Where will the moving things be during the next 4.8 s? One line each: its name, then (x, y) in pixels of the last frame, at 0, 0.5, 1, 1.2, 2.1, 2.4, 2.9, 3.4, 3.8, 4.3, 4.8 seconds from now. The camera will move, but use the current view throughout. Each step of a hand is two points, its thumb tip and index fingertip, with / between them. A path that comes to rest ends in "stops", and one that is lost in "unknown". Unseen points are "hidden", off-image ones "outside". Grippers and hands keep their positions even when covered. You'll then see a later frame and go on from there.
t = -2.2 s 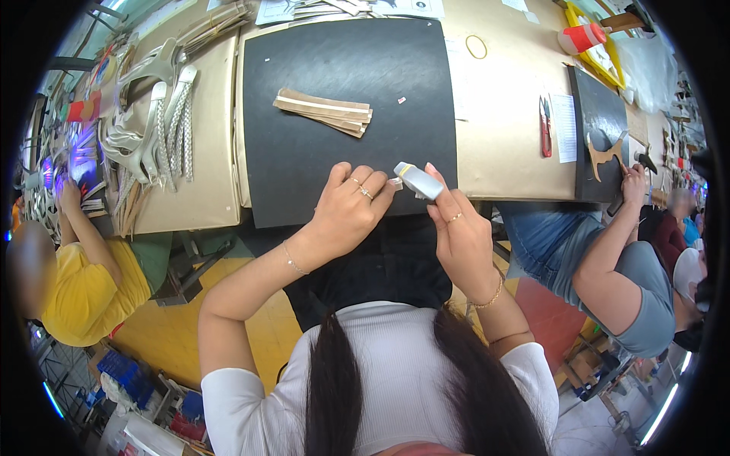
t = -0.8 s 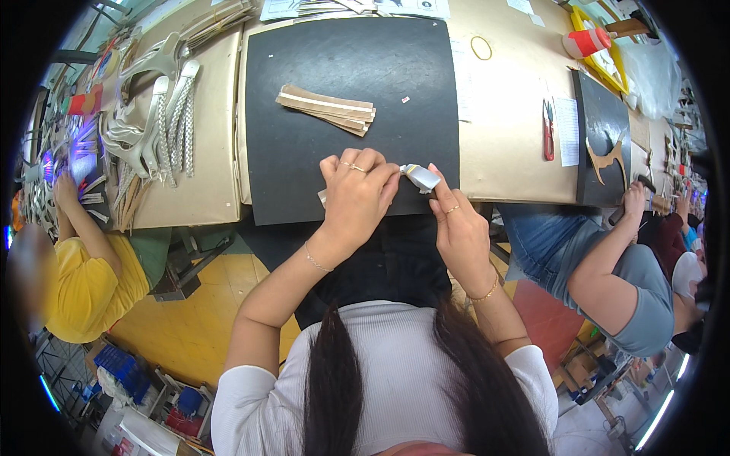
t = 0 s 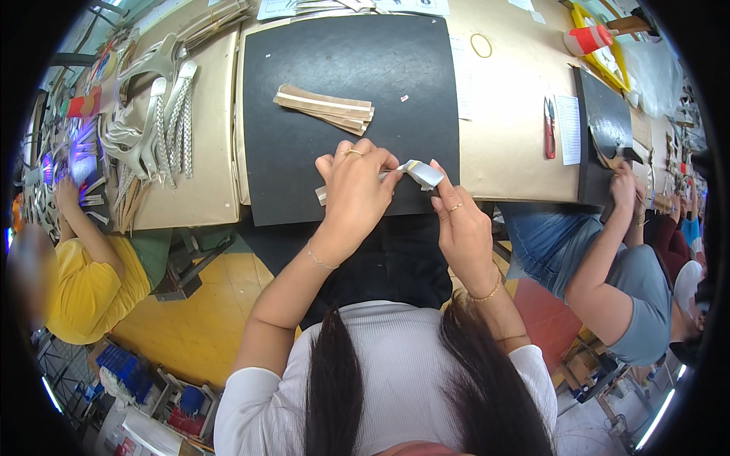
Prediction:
metal-headed hammer: (424, 176) (422, 177) (432, 169) (427, 161) (419, 160) (421, 159) (412, 162) (413, 164) (408, 166) (438, 154) (418, 149)
narrow beige leather strip: (362, 181) (362, 183) (366, 182) (370, 181) (377, 180) (377, 180) (380, 179) (374, 182) (375, 182) (380, 175) (377, 173)
right hand: (432, 201)/(433, 161) (430, 203)/(430, 163) (436, 198)/(440, 156) (436, 188)/(437, 146) (429, 186)/(427, 146) (430, 186)/(428, 145) (428, 189)/(424, 147) (425, 191)/(420, 150) (422, 192)/(421, 146) (432, 179)/(438, 135) (431, 177)/(427, 134)

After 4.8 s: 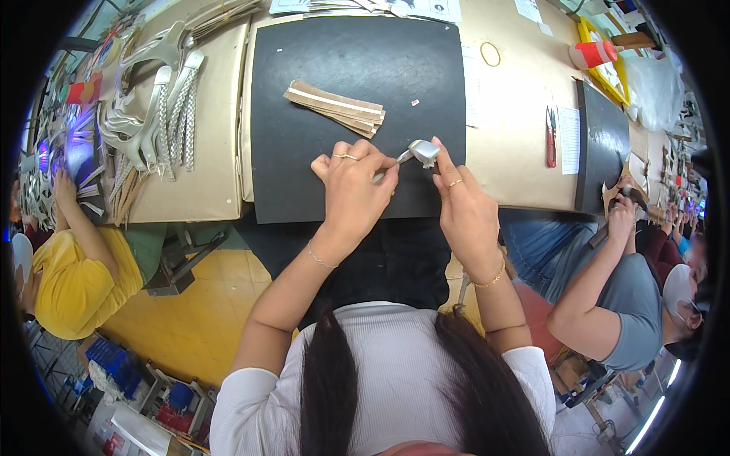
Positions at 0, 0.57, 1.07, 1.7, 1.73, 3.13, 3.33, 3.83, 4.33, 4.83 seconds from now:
metal-headed hammer: (425, 153) (414, 159) (406, 168) (417, 164) (418, 163) (400, 171) (407, 166) (412, 146) (431, 153) (403, 152)
narrow beige leather strip: (382, 174) (384, 172) (382, 174) (383, 179) (382, 179) (379, 174) (383, 169) (392, 151) (393, 151) (388, 157)
left hand: (394, 169)/(389, 165) (393, 170)/(388, 167) (386, 173)/(382, 173) (386, 178)/(381, 176) (384, 180)/(380, 177) (374, 185)/(368, 181) (377, 177)/(374, 175) (386, 160)/(383, 157) (386, 161)/(383, 161) (382, 165)/(377, 161)
right hand: (436, 181)/(435, 139) (424, 187)/(423, 148) (422, 191)/(421, 147) (426, 188)/(422, 149) (427, 188)/(423, 148) (412, 196)/(405, 156) (418, 189)/(414, 147) (425, 172)/(422, 132) (423, 175)/(424, 130) (414, 177)/(409, 139)

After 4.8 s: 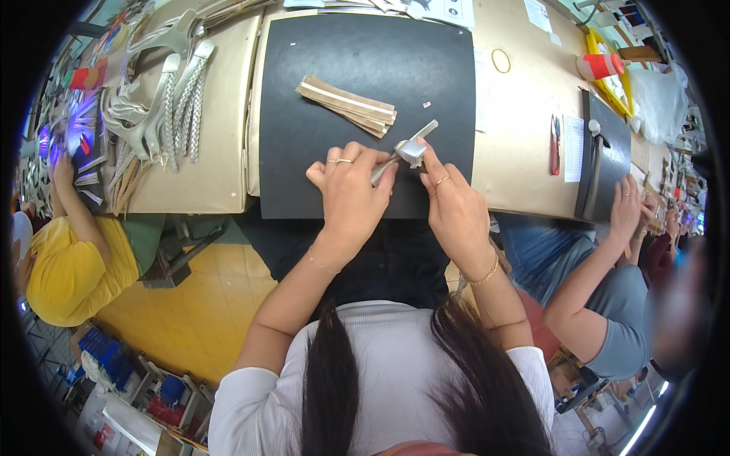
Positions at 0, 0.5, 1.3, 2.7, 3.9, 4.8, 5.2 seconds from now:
metal-headed hammer: (412, 153) (428, 153) (410, 155) (396, 173) (384, 181) (429, 165) (404, 156)
narrow beige leather strip: (396, 157) (399, 155) (394, 159) (399, 153) (399, 154) (393, 152) (406, 138)
left hand: (390, 165)/(385, 161) (387, 169)/(384, 168) (383, 173)/(379, 170) (375, 184)/(370, 180) (369, 190)/(364, 191) (365, 194)/(365, 179) (384, 184)/(388, 160)
right hand: (422, 179)/(419, 141) (426, 180)/(429, 136) (421, 183)/(419, 142) (408, 198)/(400, 158) (401, 205)/(392, 164) (430, 194)/(428, 147) (425, 178)/(417, 134)

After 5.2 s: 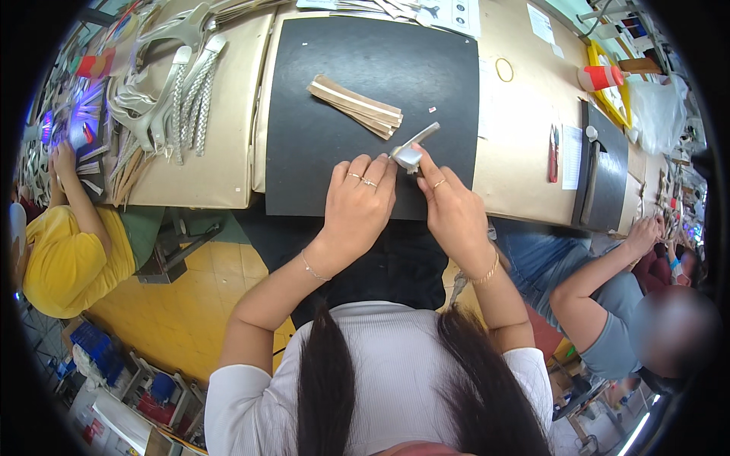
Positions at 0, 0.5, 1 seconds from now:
metal-headed hammer: (408, 158) (457, 134) (464, 122)
right hand: (428, 180)/(423, 138) (447, 159)/(454, 119) (464, 151)/(468, 118)

